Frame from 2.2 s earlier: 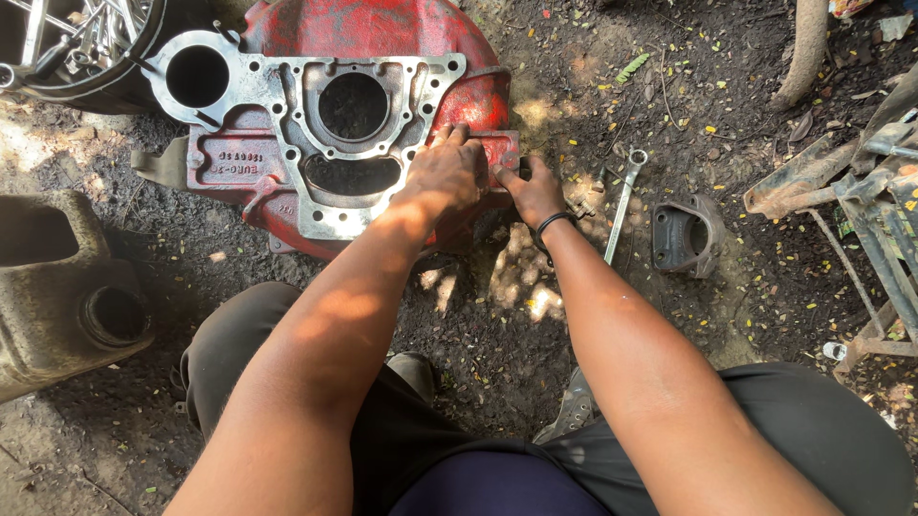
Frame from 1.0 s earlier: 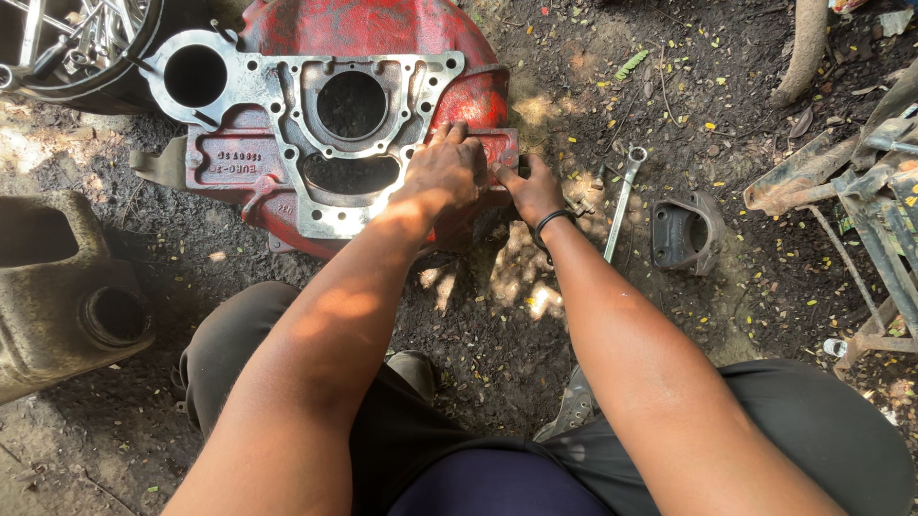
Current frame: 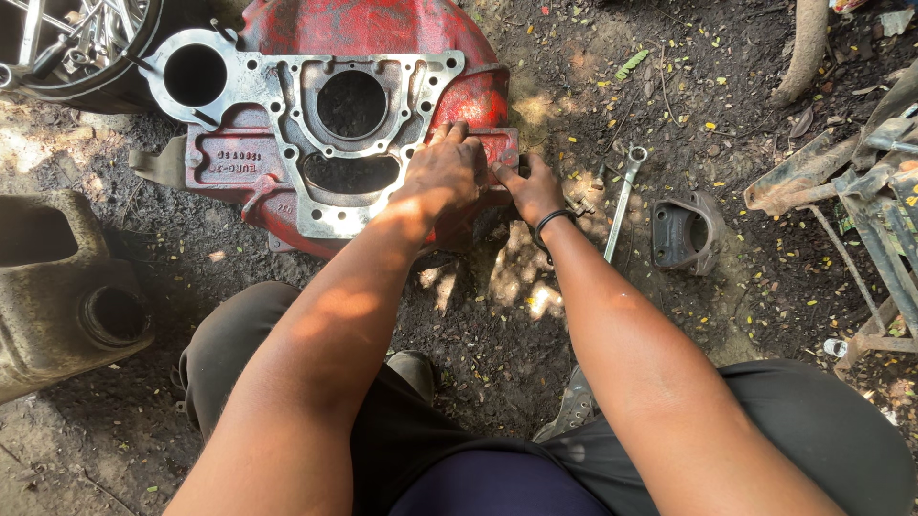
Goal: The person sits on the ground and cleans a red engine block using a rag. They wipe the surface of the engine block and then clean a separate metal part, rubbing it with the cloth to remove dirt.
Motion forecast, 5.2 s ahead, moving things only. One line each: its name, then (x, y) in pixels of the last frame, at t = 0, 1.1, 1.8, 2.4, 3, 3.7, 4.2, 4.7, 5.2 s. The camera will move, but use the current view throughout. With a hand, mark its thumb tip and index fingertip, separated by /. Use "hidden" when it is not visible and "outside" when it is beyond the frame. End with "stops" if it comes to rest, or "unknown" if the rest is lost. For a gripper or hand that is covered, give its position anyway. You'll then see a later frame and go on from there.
right hand: (494, 166)/(512, 166) (493, 166)/(514, 165) (494, 167)/(515, 165) (494, 167)/(516, 164) (495, 167)/(512, 167) (495, 166)/(514, 166) (495, 167)/(515, 164) (496, 164)/(517, 163) (541, 150)/(524, 162)

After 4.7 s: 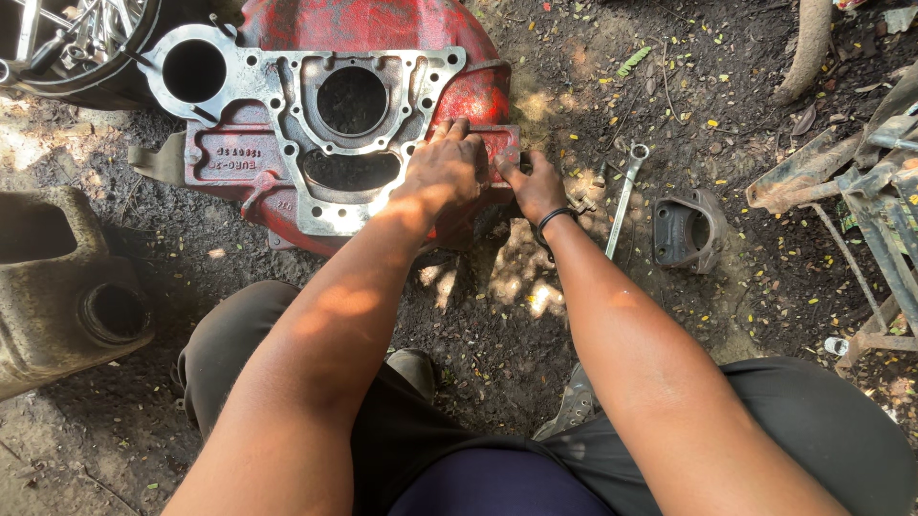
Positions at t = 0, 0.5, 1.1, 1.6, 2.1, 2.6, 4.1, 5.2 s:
right hand: (496, 160)/(518, 160) (542, 146)/(525, 158) (519, 166)/(518, 161) (520, 166)/(517, 164) (522, 160)/(519, 176) (522, 166)/(519, 176) (521, 164)/(520, 176) (526, 172)/(518, 177)

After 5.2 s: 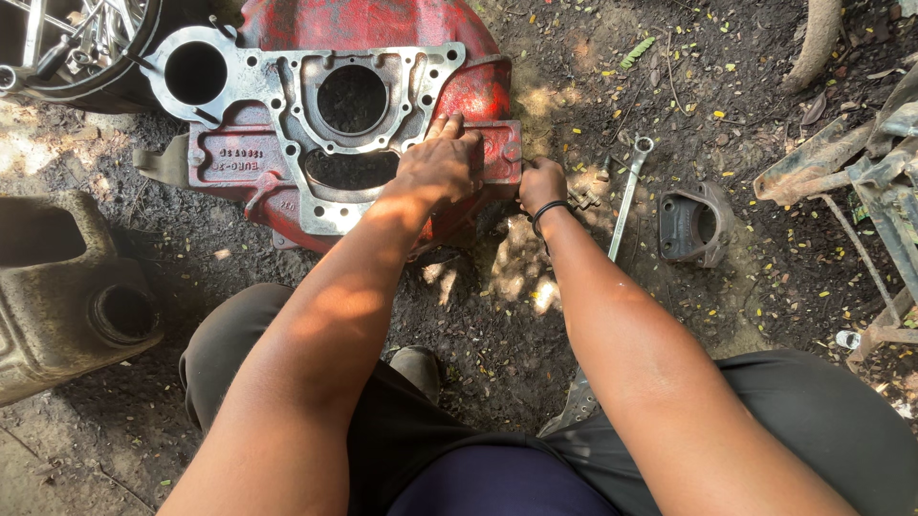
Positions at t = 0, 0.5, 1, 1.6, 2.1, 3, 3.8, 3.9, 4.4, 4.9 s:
right hand: (527, 167)/(520, 173) (526, 165)/(520, 175) (525, 161)/(518, 172) (524, 161)/(519, 172) (525, 160)/(519, 172) (523, 160)/(521, 176) (527, 157)/(531, 162) (525, 145)/(527, 166) (519, 131)/(518, 159) (519, 133)/(518, 156)

